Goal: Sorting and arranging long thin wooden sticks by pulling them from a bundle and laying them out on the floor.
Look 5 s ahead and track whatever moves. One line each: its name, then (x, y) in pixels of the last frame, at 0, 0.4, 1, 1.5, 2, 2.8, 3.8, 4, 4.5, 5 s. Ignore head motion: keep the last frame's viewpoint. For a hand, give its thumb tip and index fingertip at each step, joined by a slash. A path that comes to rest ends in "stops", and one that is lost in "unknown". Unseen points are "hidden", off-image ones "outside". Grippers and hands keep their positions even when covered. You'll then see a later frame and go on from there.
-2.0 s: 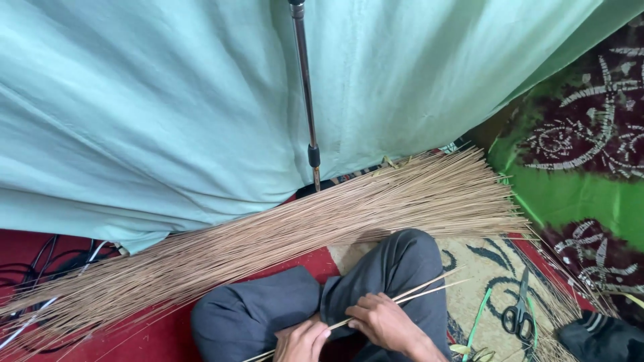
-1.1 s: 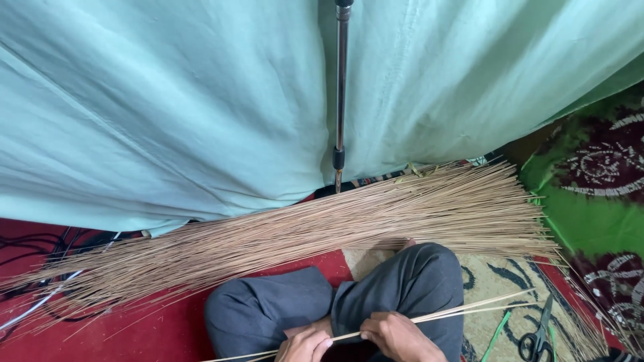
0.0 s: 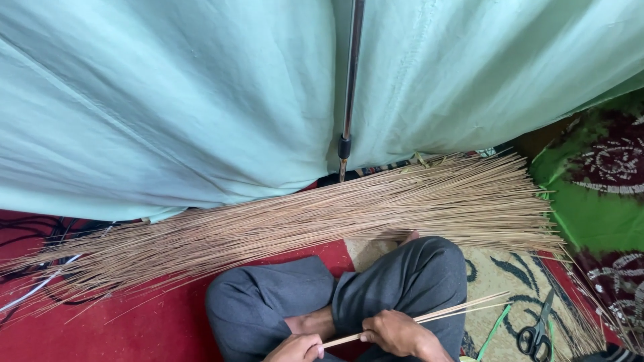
left hand: (317, 349)/(318, 353) (322, 333)/(325, 317) (299, 232)/(301, 229) (293, 224)/(293, 222) (275, 221)/(277, 216) (294, 219)/(294, 208) (289, 217)/(290, 211) (284, 215)/(284, 213) (281, 215)/(281, 211) (291, 222)/(295, 220)
right hand: (364, 337)/(373, 338) (369, 330)/(365, 317) (348, 222)/(344, 215) (342, 215)/(338, 212) (362, 204)/(358, 200) (373, 188)/(367, 185) (371, 195)/(368, 193) (399, 191)/(395, 189) (393, 195)/(392, 194) (370, 186)/(368, 182)

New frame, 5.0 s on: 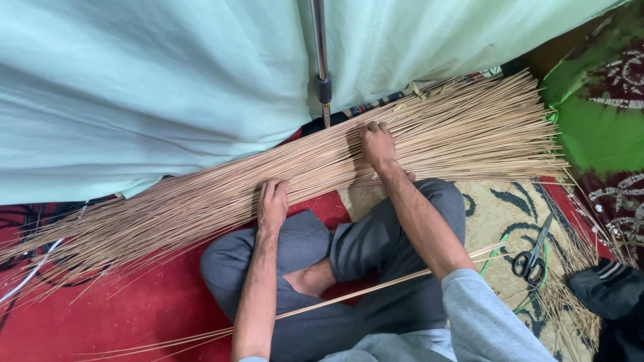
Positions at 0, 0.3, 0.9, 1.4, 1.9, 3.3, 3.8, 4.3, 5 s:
left hand: (284, 186)/(288, 183) (281, 186)/(286, 184) (276, 182)/(268, 167) (277, 183)/(281, 179) (277, 181)/(280, 179) (288, 187)/(291, 184) (287, 185)/(290, 183) (271, 179)/(270, 176) (270, 180)/(269, 177)
right hand: (364, 138)/(362, 134) (370, 136)/(363, 129) (364, 145)/(355, 145) (348, 163)/(344, 160) (354, 159)/(350, 158) (359, 137)/(365, 131) (361, 135)/(362, 135) (394, 142)/(391, 139) (379, 154)/(375, 148)

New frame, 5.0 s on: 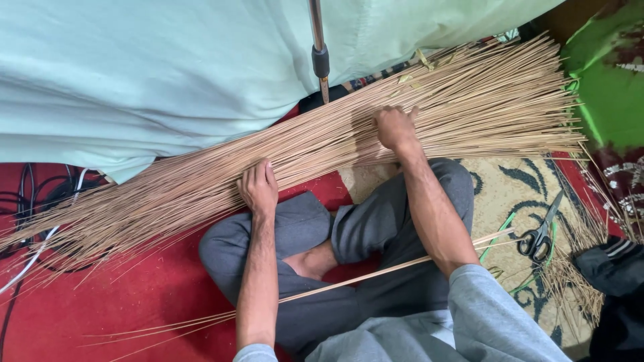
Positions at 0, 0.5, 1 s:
right hand: (382, 134)/(378, 127) (337, 151)/(334, 147) (362, 136)/(358, 134)

